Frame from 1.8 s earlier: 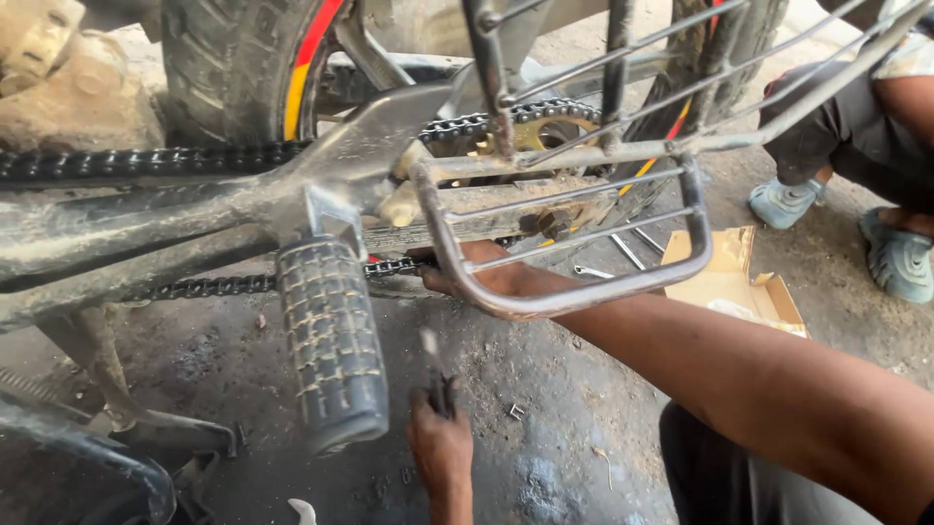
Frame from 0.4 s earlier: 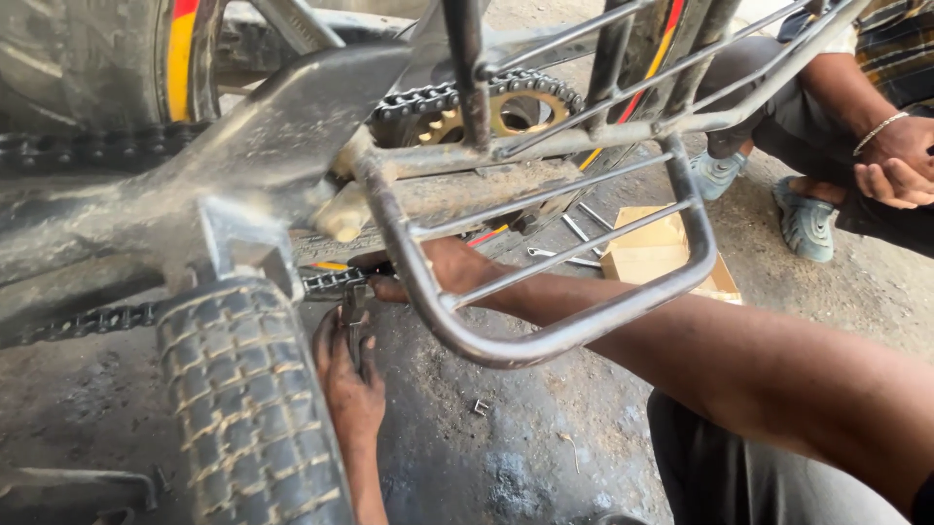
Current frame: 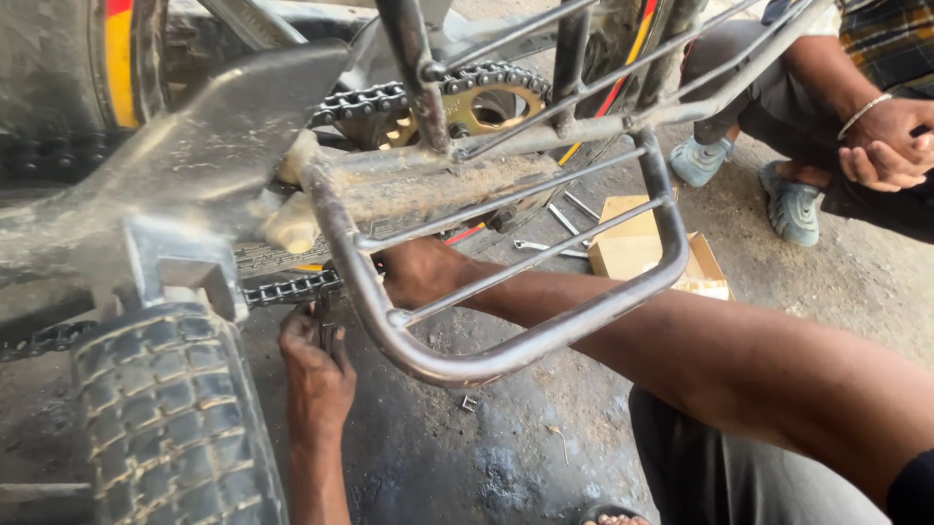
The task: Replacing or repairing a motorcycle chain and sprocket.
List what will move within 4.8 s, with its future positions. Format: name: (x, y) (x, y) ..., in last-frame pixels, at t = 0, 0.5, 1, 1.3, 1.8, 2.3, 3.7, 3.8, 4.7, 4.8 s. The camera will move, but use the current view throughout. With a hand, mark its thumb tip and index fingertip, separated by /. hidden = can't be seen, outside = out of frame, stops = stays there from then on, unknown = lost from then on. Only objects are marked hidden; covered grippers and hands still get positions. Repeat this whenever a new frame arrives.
red-handled pliers: (325, 324) (327, 323) (367, 393) (387, 429) (309, 394) (322, 336) (332, 332) (333, 332) (367, 415) (367, 415)
motorcycle drive chain: (299, 289) (285, 294) (261, 297) (273, 278) (283, 285) (269, 292) (242, 294) (275, 291) (165, 334) (170, 341)
left hand: (343, 332)/(306, 317) (360, 324)/(331, 306) (349, 351)/(334, 337) (355, 411)/(364, 410) (326, 393)/(337, 386) (353, 326)/(324, 295) (358, 302)/(337, 280) (361, 321)/(329, 300) (305, 308)/(301, 272) (314, 307)/(310, 274)
right hand: (358, 287)/(355, 262) (363, 305)/(359, 269) (362, 301)/(343, 268) (357, 301)/(343, 262) (354, 294)/(352, 256) (350, 295)/(344, 253) (358, 287)/(346, 258) (360, 286)/(348, 260) (351, 296)/(342, 229) (352, 280)/(342, 218)

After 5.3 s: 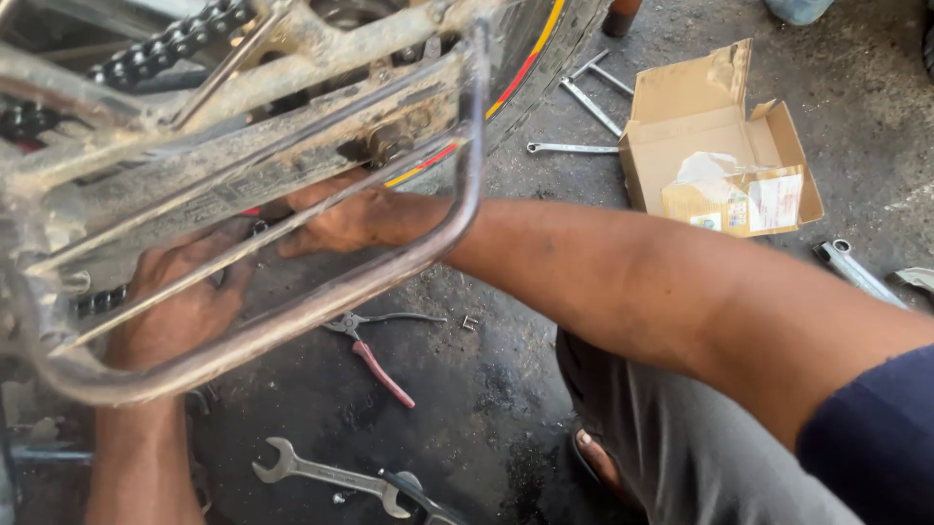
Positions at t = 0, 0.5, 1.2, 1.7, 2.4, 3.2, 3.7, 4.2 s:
motorcycle drive chain: (105, 300) (81, 312) (170, 254) (225, 219) (245, 219) (230, 229) (232, 233) (219, 240)
left hand: (248, 261)/(245, 231) (258, 257)/(247, 239) (270, 257)/(220, 229) (189, 267)/(215, 255) (209, 236)/(233, 226) (244, 237)/(260, 231) (260, 246)/(235, 243) (266, 241)/(245, 233)
right hand: (283, 255)/(262, 214) (293, 250)/(287, 195) (297, 242)/(281, 214) (254, 226)/(265, 202) (286, 224)/(312, 208) (260, 223)/(261, 197) (290, 217)/(285, 194) (280, 218)/(264, 181)

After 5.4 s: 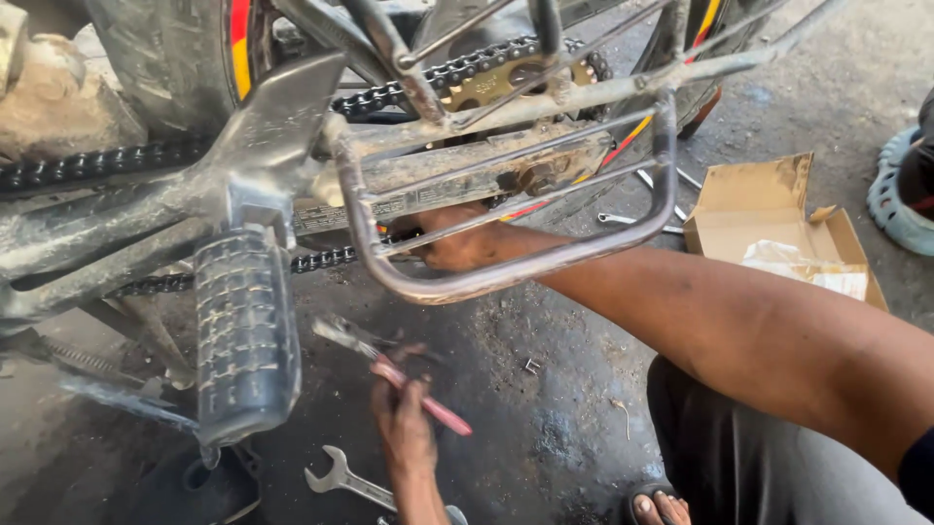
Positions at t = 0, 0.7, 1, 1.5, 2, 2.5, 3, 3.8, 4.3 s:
red-handled pliers: (385, 367) (404, 290) (406, 281) (404, 275) (406, 276) hidden hidden (414, 271) (403, 277)
motorcycle drive chain: (324, 260) (366, 246) (374, 246) (376, 243) (366, 243) (352, 249) (351, 254) (337, 252) (360, 248)
left hand: (420, 381)/(410, 349) (424, 312)/(396, 267) (419, 296)/(392, 258) (414, 282)/(399, 255) (422, 283)/(408, 257) (432, 275)/(410, 246) (425, 280)/(405, 258) (425, 273)/(410, 262) (426, 274)/(402, 253)
right hand: (417, 254)/(393, 236) (411, 247)/(414, 225) (408, 246)/(419, 230) (419, 241)/(425, 230) (427, 235)/(421, 221) (411, 242)/(409, 231) (411, 244)/(410, 232) (416, 239)/(404, 223) (423, 242)/(417, 237)

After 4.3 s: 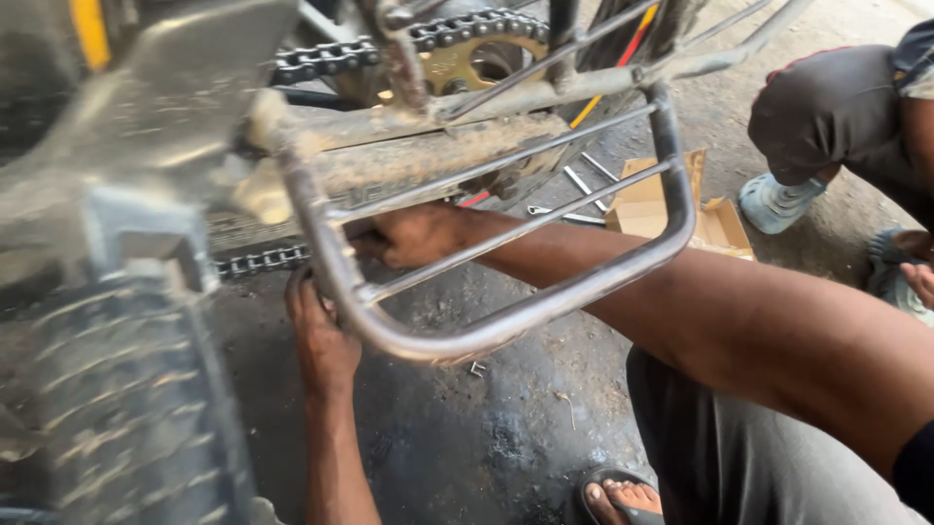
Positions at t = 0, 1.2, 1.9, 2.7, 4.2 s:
red-handled pliers: (324, 299) (338, 296) (337, 296) (324, 285) (352, 425)
motorcycle drive chain: (263, 261) (229, 272) (219, 277) (219, 271) (137, 305)
left hand: (354, 295)/(321, 268) (350, 298)/(329, 275) (337, 290)/(311, 269) (330, 309)/(310, 291) (284, 261)/(266, 244)
right hand: (353, 255)/(342, 247) (333, 270)/(319, 253) (335, 277)/(314, 245) (333, 269)/(320, 245) (320, 282)/(305, 208)

